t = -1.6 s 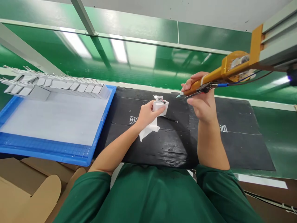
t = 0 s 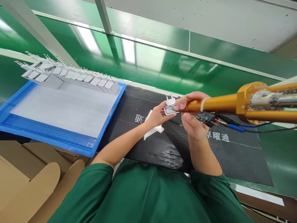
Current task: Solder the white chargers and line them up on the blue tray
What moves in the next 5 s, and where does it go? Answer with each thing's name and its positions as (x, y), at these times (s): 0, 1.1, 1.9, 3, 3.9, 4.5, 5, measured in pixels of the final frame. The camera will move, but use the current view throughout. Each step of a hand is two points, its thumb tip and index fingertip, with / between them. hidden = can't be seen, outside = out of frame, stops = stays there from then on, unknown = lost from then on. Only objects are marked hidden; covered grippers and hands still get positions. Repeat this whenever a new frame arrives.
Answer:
white charger: (170, 108) (161, 103) (160, 103) (161, 108) (138, 92) (150, 95) (155, 98)
gold pneumatic dispensing tool: (237, 103) (244, 83) (244, 82) (247, 81) (256, 81) (260, 81) (269, 85)
left hand: (177, 115)/(173, 106) (165, 110)/(163, 103) (160, 104)/(164, 95) (164, 113)/(167, 100) (143, 90)/(135, 85) (145, 79)/(155, 85) (149, 83)/(160, 87)
right hand: (184, 117)/(189, 97) (206, 100)/(209, 87) (205, 100)/(208, 86) (205, 99)/(206, 85) (205, 98)/(209, 87) (206, 98)/(211, 87) (257, 96)/(256, 88)

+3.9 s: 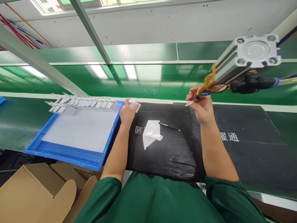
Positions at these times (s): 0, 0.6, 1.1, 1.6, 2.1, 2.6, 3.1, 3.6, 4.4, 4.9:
white charger: (135, 106) (141, 108) (146, 109) (147, 109) (147, 109) (154, 115) (155, 115) (153, 113) (136, 104) (123, 99)
gold pneumatic dispensing tool: (209, 84) (208, 84) (214, 87) (221, 89) stops
black tweezers: (169, 127) (169, 127) (169, 127) (169, 127) (168, 110) (180, 105) (179, 105) (176, 108) (137, 93) (120, 91)
white wiping cloth: (152, 133) (152, 133) (152, 133) (152, 133) (152, 133) (152, 133) (152, 133) (152, 133) (148, 134) (152, 98)
left hand: (139, 104)/(131, 100) (134, 96)/(144, 98) (139, 98)/(150, 99) (140, 98)/(149, 101) (141, 98)/(150, 101) (148, 103)/(157, 106) (149, 104)/(156, 105) (146, 102)/(154, 104) (129, 94)/(133, 96) (114, 94)/(119, 94)
right hand: (186, 102)/(189, 92) (187, 102)/(190, 91) (233, 92)/(228, 85) (181, 110)/(177, 107) (168, 111)/(169, 101) (175, 109)/(185, 101) (175, 108)/(184, 100) (172, 108)/(180, 102) (151, 137)/(147, 130) (154, 95)/(151, 94)

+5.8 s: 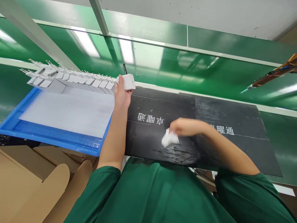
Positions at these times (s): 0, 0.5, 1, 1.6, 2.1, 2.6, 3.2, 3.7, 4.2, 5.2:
white charger: (128, 82) (128, 83) (128, 84) (120, 82) (120, 81) (119, 83) (130, 86) (142, 94) (146, 97) (141, 96)
black tweezers: (125, 71) (129, 73) (132, 72) (117, 70) (111, 68) (109, 71) (132, 74) (154, 85) (159, 94) (171, 101)
white wiping cloth: (170, 138) (182, 134) (201, 104) (151, 145) (147, 96) (131, 134) (168, 149) (187, 118) (177, 118) (179, 116)
left hand: (118, 73)/(123, 76) (117, 74)/(122, 78) (119, 74)/(123, 79) (109, 73)/(114, 77) (111, 74)/(113, 77) (111, 75)/(113, 78) (125, 74)/(124, 82) (146, 93)/(140, 90) (149, 100)/(147, 91) (145, 93)/(144, 84)
right hand: (175, 131)/(171, 136) (184, 126)/(180, 131) (195, 110)/(191, 106) (157, 141)/(149, 139) (135, 115)/(131, 109) (139, 128)/(134, 126) (184, 144)/(173, 138) (189, 120)/(183, 117) (180, 117)/(176, 115) (164, 123)/(161, 114)

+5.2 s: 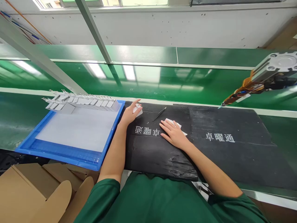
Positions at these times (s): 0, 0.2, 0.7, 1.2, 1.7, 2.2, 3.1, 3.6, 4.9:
white charger: (138, 110) (138, 110) (139, 109) (131, 105) (131, 108) stops
white charger: (243, 97) (243, 97) (243, 97) (243, 97) (213, 91) (176, 105) (171, 120) stops
white wiping cloth: (175, 126) (175, 126) (177, 128) (170, 132) (175, 133) stops
blue tray of white chargers: (73, 131) (73, 131) (73, 131) (73, 131) (73, 131) (73, 131) (73, 131) (69, 136) outside
empty blue tray with foam liner: outside outside outside outside outside outside outside outside (12, 148)
left hand: (141, 108)/(140, 100) (141, 108)/(141, 101) (142, 112)/(141, 106) (138, 104)/(125, 93) (150, 109)/(148, 99) (152, 112)/(155, 107) (27, 138)/(29, 137) (11, 128)/(11, 133) outside
right hand: (161, 134)/(158, 125) (161, 135)/(159, 126) (158, 126)/(154, 118) (167, 126)/(162, 119) (204, 94)/(222, 88) (177, 109)/(179, 103) (175, 126)/(173, 112) (108, 145)/(121, 127) (72, 106)/(74, 104)

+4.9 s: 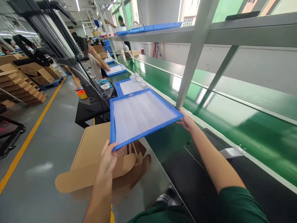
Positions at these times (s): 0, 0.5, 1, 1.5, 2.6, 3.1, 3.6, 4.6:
white charger: outside outside outside outside outside (290, 208) outside outside
empty blue tray with foam liner: (142, 115) (160, 122) stops
left hand: (118, 142)/(116, 139) (159, 151)/(156, 149) (186, 174)/(179, 176) outside outside (288, 220)/(284, 202) outside/(296, 209) outside
right hand: (178, 111)/(176, 109) (265, 172)/(245, 158) unknown

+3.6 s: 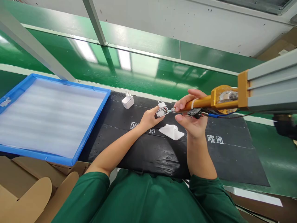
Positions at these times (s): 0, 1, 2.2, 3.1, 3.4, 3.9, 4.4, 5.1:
white charger: (162, 111) (165, 114) (158, 109) (155, 109) (154, 111) (156, 113) (158, 112) (127, 96)
gold pneumatic dispensing tool: (215, 100) (215, 110) (217, 96) (218, 94) stops
left hand: (164, 117)/(162, 111) (167, 120)/(166, 114) (163, 115)/(160, 106) (156, 116)/(155, 112) (158, 111)/(156, 109) (157, 112)/(159, 105) (159, 114)/(157, 108) (129, 102)/(123, 90)
right hand: (175, 116)/(189, 94) (171, 126)/(186, 98) (185, 115)/(196, 89) (187, 112)/(197, 88) (190, 112)/(197, 88) stops

